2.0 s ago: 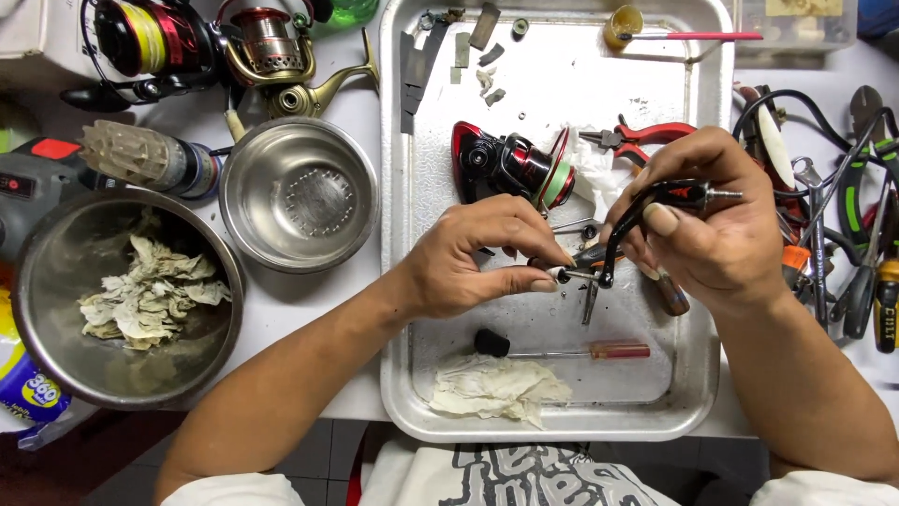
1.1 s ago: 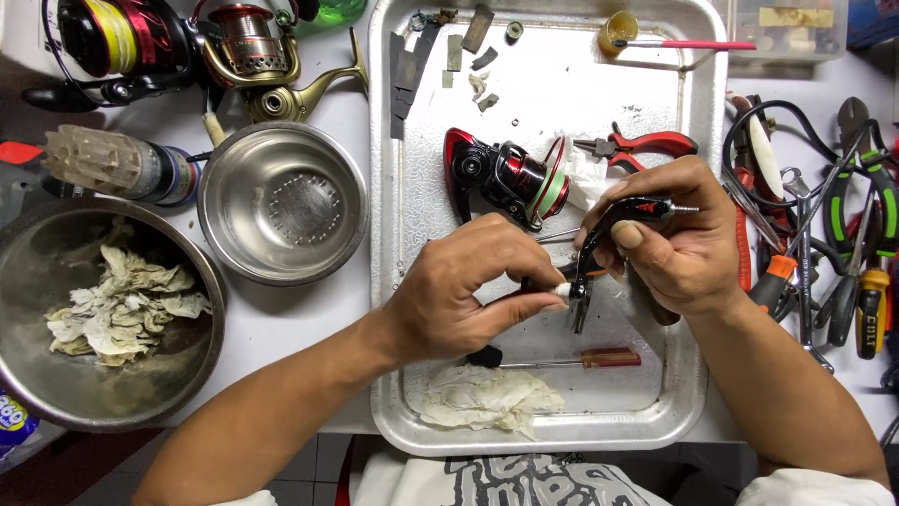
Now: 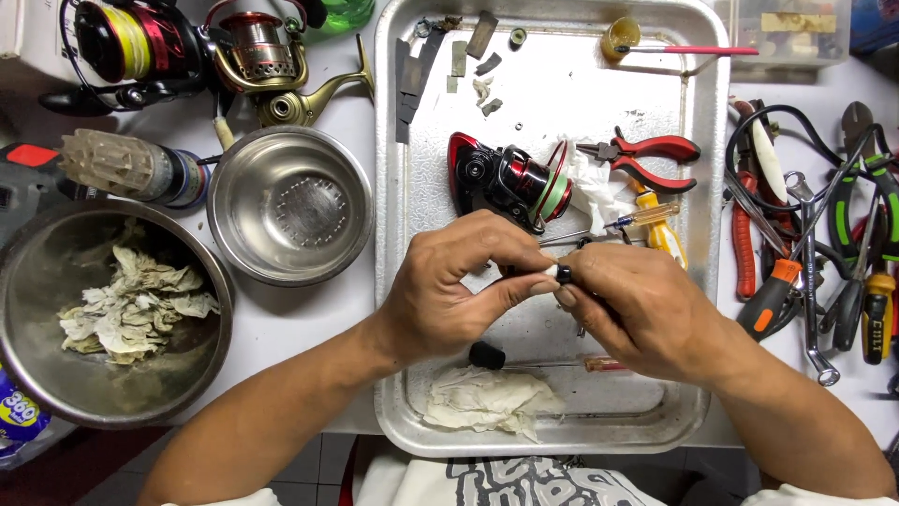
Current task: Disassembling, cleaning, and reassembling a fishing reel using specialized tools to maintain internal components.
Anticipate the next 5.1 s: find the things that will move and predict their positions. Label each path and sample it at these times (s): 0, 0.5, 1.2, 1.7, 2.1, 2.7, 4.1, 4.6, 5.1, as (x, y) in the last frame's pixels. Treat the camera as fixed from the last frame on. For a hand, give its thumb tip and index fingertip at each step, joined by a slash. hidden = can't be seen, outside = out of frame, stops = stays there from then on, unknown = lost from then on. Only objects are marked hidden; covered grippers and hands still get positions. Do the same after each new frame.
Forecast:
black reel crank handle arm: (566, 275) (560, 279) (566, 289) (560, 293) (570, 282) (584, 262) (593, 295) (574, 278) (577, 274)
small black and white handle knob: (545, 271) (543, 279) (548, 288) (549, 291) (540, 279) (528, 277) (527, 273) stops
left hand: (552, 287)/(548, 265) (550, 289)/(545, 275) (555, 301)/(552, 275) (560, 316)/(555, 288) (551, 294)/(553, 271) (535, 289)/(537, 262) (522, 260)/(529, 271) (520, 254)/(527, 272) (518, 251)/(526, 272)
right hand: (560, 294)/(584, 303) (559, 300)/(571, 315) (575, 285)/(559, 268) (566, 296)/(560, 283) (575, 290)/(562, 277) (598, 282)/(573, 297) (580, 296)/(571, 285) (579, 293)/(592, 309) (585, 286)/(573, 318)

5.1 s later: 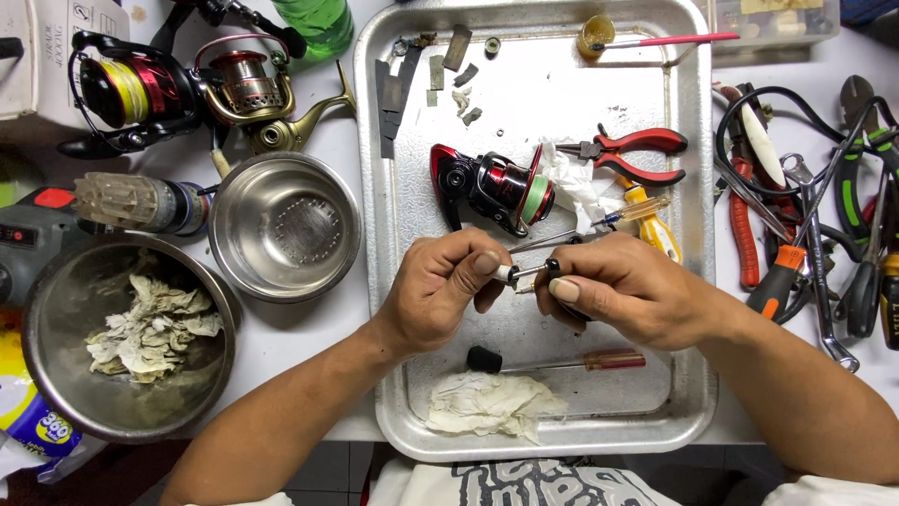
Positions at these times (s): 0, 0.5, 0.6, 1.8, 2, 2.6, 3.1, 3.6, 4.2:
black reel crank handle arm: (556, 275) (573, 281) (565, 283) (527, 298) (488, 334) (482, 323) (511, 324) stops
small black and white handle knob: (504, 273) (499, 286) (501, 291) (473, 226) (484, 226) (502, 233) (513, 248) (515, 244) (520, 253)
left hand: (489, 258)/(505, 277) (487, 263)/(509, 293) (491, 265)/(509, 298) (459, 218)/(479, 223) (480, 227)/(479, 215) (498, 241)/(519, 213) (519, 266)/(519, 242) (520, 263)/(528, 238) (527, 271)/(536, 247)
right hand: (557, 289)/(553, 320) (577, 297)/(560, 321) (570, 304)/(554, 324) (526, 312)/(528, 308) (506, 335)/(514, 328) (507, 332)/(523, 326) outside outside (807, 259)/(837, 246)

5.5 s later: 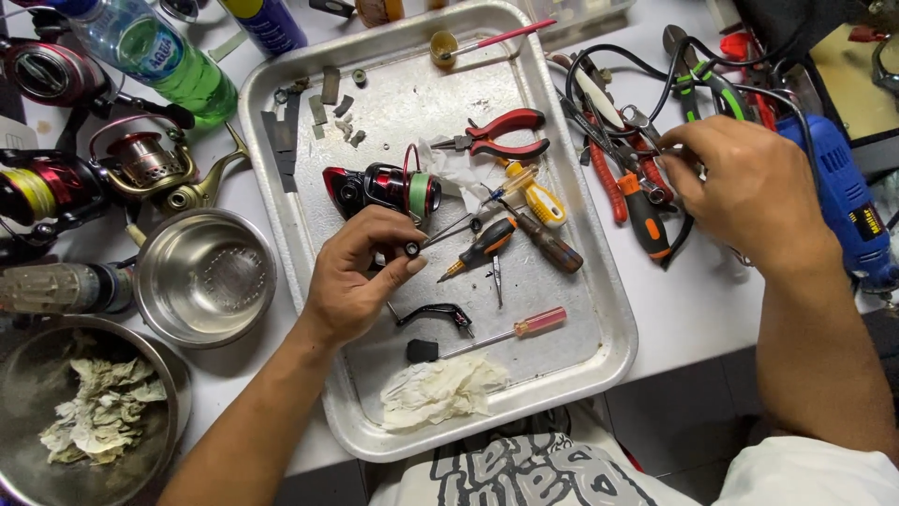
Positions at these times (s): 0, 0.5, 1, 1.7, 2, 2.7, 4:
small black and white handle knob: (410, 249) (414, 257) (423, 267) (423, 266) (423, 266) (423, 267) (414, 255)
left hand: (421, 259)/(420, 241) (424, 264)/(427, 247) (430, 273)/(431, 254) (429, 274)/(435, 250) (429, 272)/(435, 249) (433, 274)/(442, 252) (416, 265)/(424, 244)
right hand: (668, 157)/(671, 144) (520, 203)/(530, 193) (497, 222)/(500, 212) (493, 228)/(498, 222) (495, 228)/(501, 224) (501, 222)/(509, 220) (505, 198)/(494, 178)

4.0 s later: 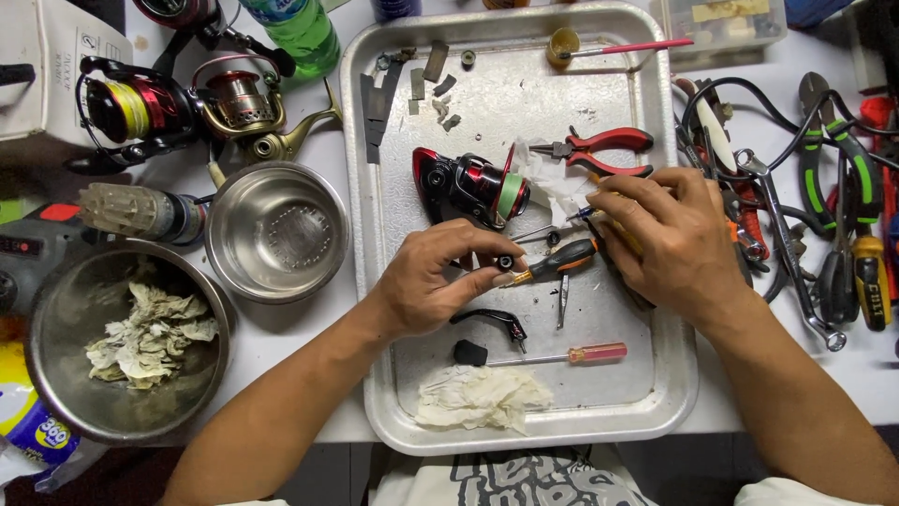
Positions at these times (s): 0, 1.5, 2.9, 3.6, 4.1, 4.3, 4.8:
small black and white handle knob: (503, 261) (501, 251) (502, 253) (498, 257) (497, 256) (494, 252) (490, 248)
long screwdriver with clear amber handle and blue collar: (579, 216) (613, 245) (618, 263) (611, 265) (601, 273) (597, 274) (591, 279)
left hand: (502, 271)/(516, 252) (499, 263)/(520, 241) (506, 267)/(513, 243) (500, 269)/(517, 250) (496, 268)/(514, 248) (493, 264)/(511, 246) (487, 258)/(505, 240)
right hand: (599, 219)/(594, 196) (626, 252)/(619, 226) (621, 263)/(625, 243) (625, 265)/(592, 250) (612, 269)/(583, 255) (606, 270)/(581, 253) (592, 273)/(576, 255)

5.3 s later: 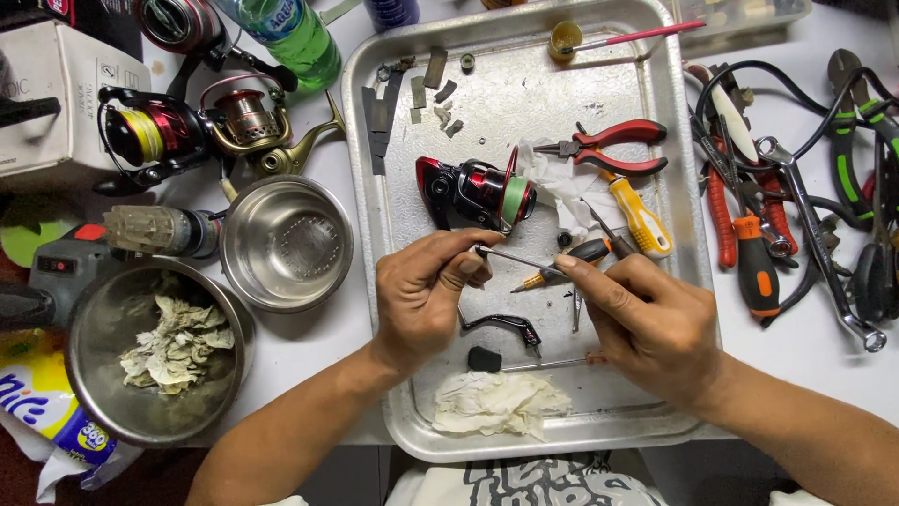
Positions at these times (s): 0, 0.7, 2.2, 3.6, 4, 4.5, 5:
small black and white handle knob: (478, 250) (470, 253) (458, 287) (473, 331) (475, 330) (478, 333) (471, 337)
long screwdriver with clear amber handle and blue collar: (587, 281) (587, 278) (580, 304) (595, 315) (597, 314) (606, 317) (619, 328)
left hand: (475, 257)/(493, 238) (464, 265)/(493, 247) (480, 293)/(466, 300) (499, 343)/(480, 352) (501, 340)/(481, 351) (516, 359)/(480, 354) (513, 380)/(454, 354)
right hand: (594, 279)/(573, 259) (631, 271)/(572, 261) (577, 302)/(548, 274) (580, 351)/(561, 293) (601, 304)/(558, 294) (609, 312)/(564, 295) (642, 324)/(582, 293)

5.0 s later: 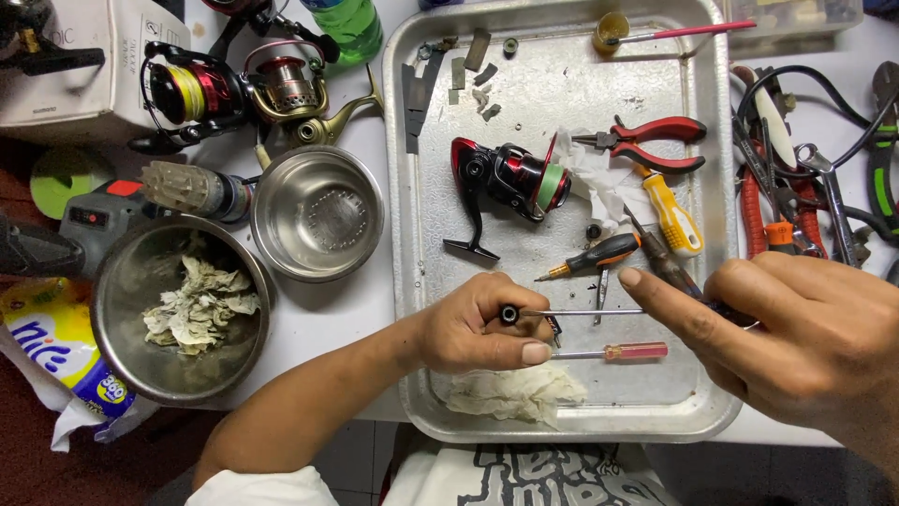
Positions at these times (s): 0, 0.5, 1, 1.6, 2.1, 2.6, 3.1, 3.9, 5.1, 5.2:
small black and white handle knob: (508, 313) (509, 334) (534, 343) (533, 334) (523, 326) (515, 313) (514, 310) (512, 296) (486, 265) (486, 264)
long screwdriver with clear amber handle and blue collar: (663, 312) (673, 321) (677, 310) (661, 303) (644, 288) (633, 295) (628, 294) (633, 308) (599, 296) (597, 295)
left hand: (550, 358)/(490, 328) (550, 365)/(489, 349) (545, 357)/(509, 357) (546, 355)/(502, 349) (566, 337)/(504, 345) (568, 325)/(494, 332) (566, 323)/(498, 333) (555, 295)/(508, 314) (530, 253)/(484, 290) (528, 253)/(485, 290)
right hand: (687, 310)/(628, 275) (713, 320)/(629, 290) (695, 312)/(647, 281) (672, 316)/(621, 280) (658, 285)/(612, 277) (636, 290)/(603, 274) (638, 284)/(597, 275) (659, 294)/(609, 284) (634, 292)/(578, 259) (637, 296)/(576, 258)

